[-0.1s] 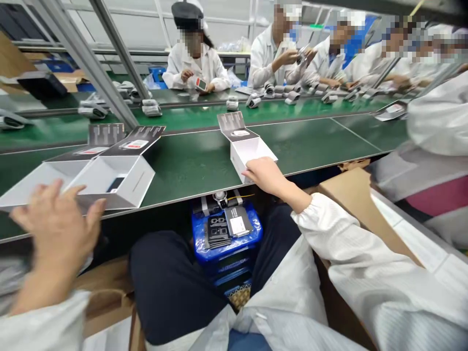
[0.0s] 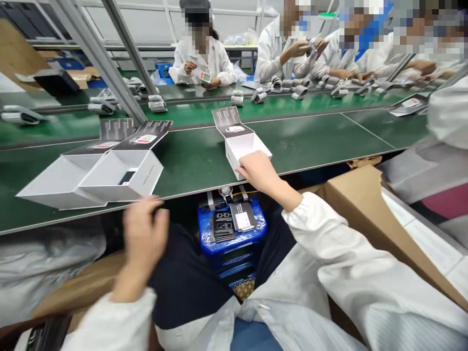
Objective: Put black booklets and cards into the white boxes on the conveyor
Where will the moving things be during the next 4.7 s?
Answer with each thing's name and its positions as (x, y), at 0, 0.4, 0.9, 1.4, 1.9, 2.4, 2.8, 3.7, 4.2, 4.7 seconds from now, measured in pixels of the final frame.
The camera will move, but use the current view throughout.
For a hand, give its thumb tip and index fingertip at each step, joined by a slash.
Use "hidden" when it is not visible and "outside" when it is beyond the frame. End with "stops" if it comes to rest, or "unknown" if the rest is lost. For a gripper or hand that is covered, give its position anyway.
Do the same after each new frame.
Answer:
white box with black lid: (246, 151) (250, 150) (250, 150) (250, 150) (192, 163) (153, 173) stops
white box with black lid: hidden hidden (457, 99) (457, 99) (300, 134) (196, 165) (199, 168) stops
black booklet and card: hidden (242, 216) (232, 208) (161, 175) stops
black booklet and card: hidden hidden hidden hidden hidden hidden (241, 216) (202, 169) stops
left hand: (169, 213)/(165, 201) (214, 240)/(226, 229) (225, 238)/(230, 229) (239, 177)/(241, 158) (177, 180)/(190, 172) (146, 192)/(155, 177) (217, 238)/(226, 224) (205, 226)/(198, 209) (224, 238)/(219, 218) (216, 233)/(210, 216)
right hand: (237, 167)/(241, 165) (246, 225)/(245, 222) (237, 224)/(240, 225) (261, 148)/(255, 137) (293, 146)/(292, 148) (185, 186)/(186, 181) (245, 226)/(243, 221) (204, 176)/(194, 168) (241, 232)/(236, 224) (220, 248)/(227, 224)

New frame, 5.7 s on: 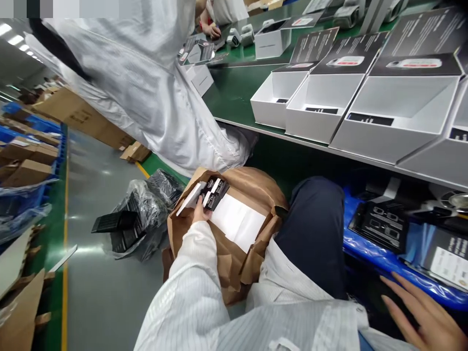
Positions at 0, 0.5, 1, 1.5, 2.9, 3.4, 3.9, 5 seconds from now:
stack of black booklets: (211, 197) (209, 215) (370, 328) (383, 333) (399, 229) (421, 276) (390, 213) outside
left hand: (200, 198)/(205, 200) (195, 210)/(205, 207) (324, 275)/(326, 271) (362, 290)/(355, 282) (376, 211)/(385, 209) (415, 275)/(391, 232) (406, 212)/(373, 198) outside

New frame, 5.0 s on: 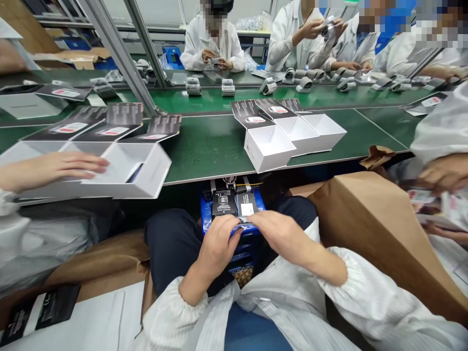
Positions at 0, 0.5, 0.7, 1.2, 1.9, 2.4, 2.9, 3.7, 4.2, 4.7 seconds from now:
white box with black lid: (269, 146) (269, 146) (269, 146) (269, 146) (269, 146) (269, 146) (269, 146) (265, 150) (250, 133) (183, 144)
white box with black lid: (298, 135) (298, 135) (298, 135) (298, 135) (298, 135) (298, 135) (298, 135) (298, 135) (285, 129) (226, 146)
white box with black lid: (325, 130) (325, 130) (325, 130) (325, 130) (325, 130) (325, 130) (325, 130) (317, 122) (306, 135) (257, 151)
white box with black lid: hidden hidden hidden hidden hidden hidden hidden (375, 109) (329, 124) (296, 138)
black booklet and card: (243, 223) (275, 147) (275, 147) (275, 147) (275, 147) (275, 147) (275, 147) (271, 145) (251, 131) (251, 131)
black booklet and card: hidden hidden hidden hidden hidden hidden (248, 210) (217, 184) (177, 150) (177, 150)
left hand: (234, 230)/(238, 220) (208, 192)/(201, 186) (218, 189)/(211, 179) (220, 194)/(217, 183) (228, 190)/(229, 181) (224, 190)/(225, 179) (211, 226)/(225, 218) (265, 135)/(269, 131) (265, 148)/(280, 134) (213, 163)/(208, 164)
right hand: (260, 224)/(244, 218) (261, 192)/(252, 185) (256, 193)/(247, 180) (254, 197)/(242, 183) (245, 193)/(238, 185) (250, 193)/(246, 180) (250, 224)/(248, 224) (324, 117)/(311, 111) (337, 119)/(336, 114) (269, 160)/(274, 159)

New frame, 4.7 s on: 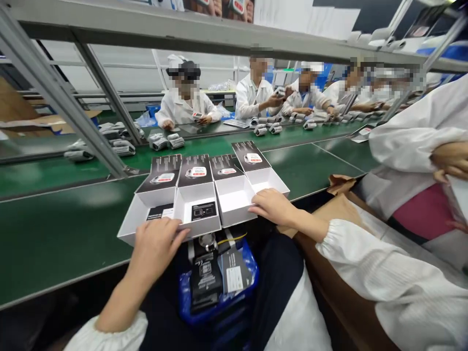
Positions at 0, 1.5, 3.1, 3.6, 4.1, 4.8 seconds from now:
white box with black lid: (148, 214) (79, 249) (60, 245) hidden hidden hidden
white box with black lid: (197, 207) (143, 230) (136, 229) hidden hidden hidden
white box with black lid: (235, 199) (191, 221) (180, 217) hidden hidden hidden
white box with black lid: (268, 184) (228, 200) (222, 203) outside outside outside
white box with black lid: hidden hidden (281, 171) (281, 171) (264, 175) (180, 216)
white box with black lid: hidden hidden hidden (291, 173) (299, 168) (219, 206)
black booklet and card: hidden (198, 188) (191, 211) hidden hidden hidden
left hand: (186, 226)/(181, 227) (190, 303)/(191, 288) (118, 244)/(116, 223) unknown
right hand: (246, 210)/(253, 206) (209, 217)/(199, 212) (236, 194)/(229, 193) (24, 283)/(12, 262) (277, 182)/(276, 174) (220, 264)/(219, 260)

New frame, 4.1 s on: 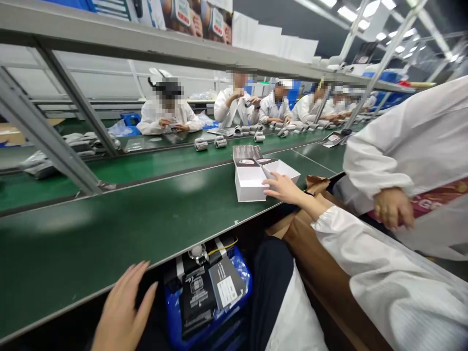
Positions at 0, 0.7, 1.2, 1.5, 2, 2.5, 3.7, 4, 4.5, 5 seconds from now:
white box with black lid: (251, 182) (167, 231) (167, 231) (167, 231) (167, 231) (167, 231) (157, 231) (148, 239) stops
white box with black lid: (282, 174) (209, 216) (209, 216) (209, 216) (209, 216) (209, 216) (204, 216) (191, 228) stops
white box with black lid: hidden hidden hidden hidden hidden (268, 177) (247, 193) (225, 211) outside outside
black booklet and card: hidden (223, 300) (226, 286) (210, 348) (146, 222) (152, 243) stops
black booklet and card: hidden hidden hidden hidden hidden (225, 285) (190, 226) (190, 226) (191, 221) (200, 221)
right hand: (264, 188)/(262, 180) (213, 277)/(211, 273) (235, 298)/(239, 298) (228, 328)/(215, 325) (172, 226)/(162, 223) (236, 300)/(233, 295) (254, 201)/(249, 204) (233, 230)/(221, 228) (191, 213)/(174, 195) (221, 280)/(222, 276)

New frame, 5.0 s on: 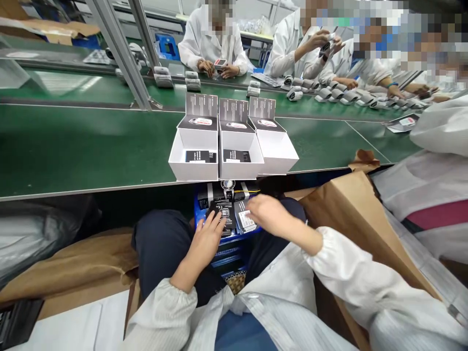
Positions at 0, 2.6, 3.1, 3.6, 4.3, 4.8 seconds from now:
left hand: (217, 230)/(226, 218) (228, 234)/(224, 209) (227, 231)/(224, 213) (211, 199)/(207, 182) (211, 201)/(211, 184) (204, 199)/(202, 186)
right hand: (246, 207)/(246, 205) (251, 216)/(255, 203) unknown

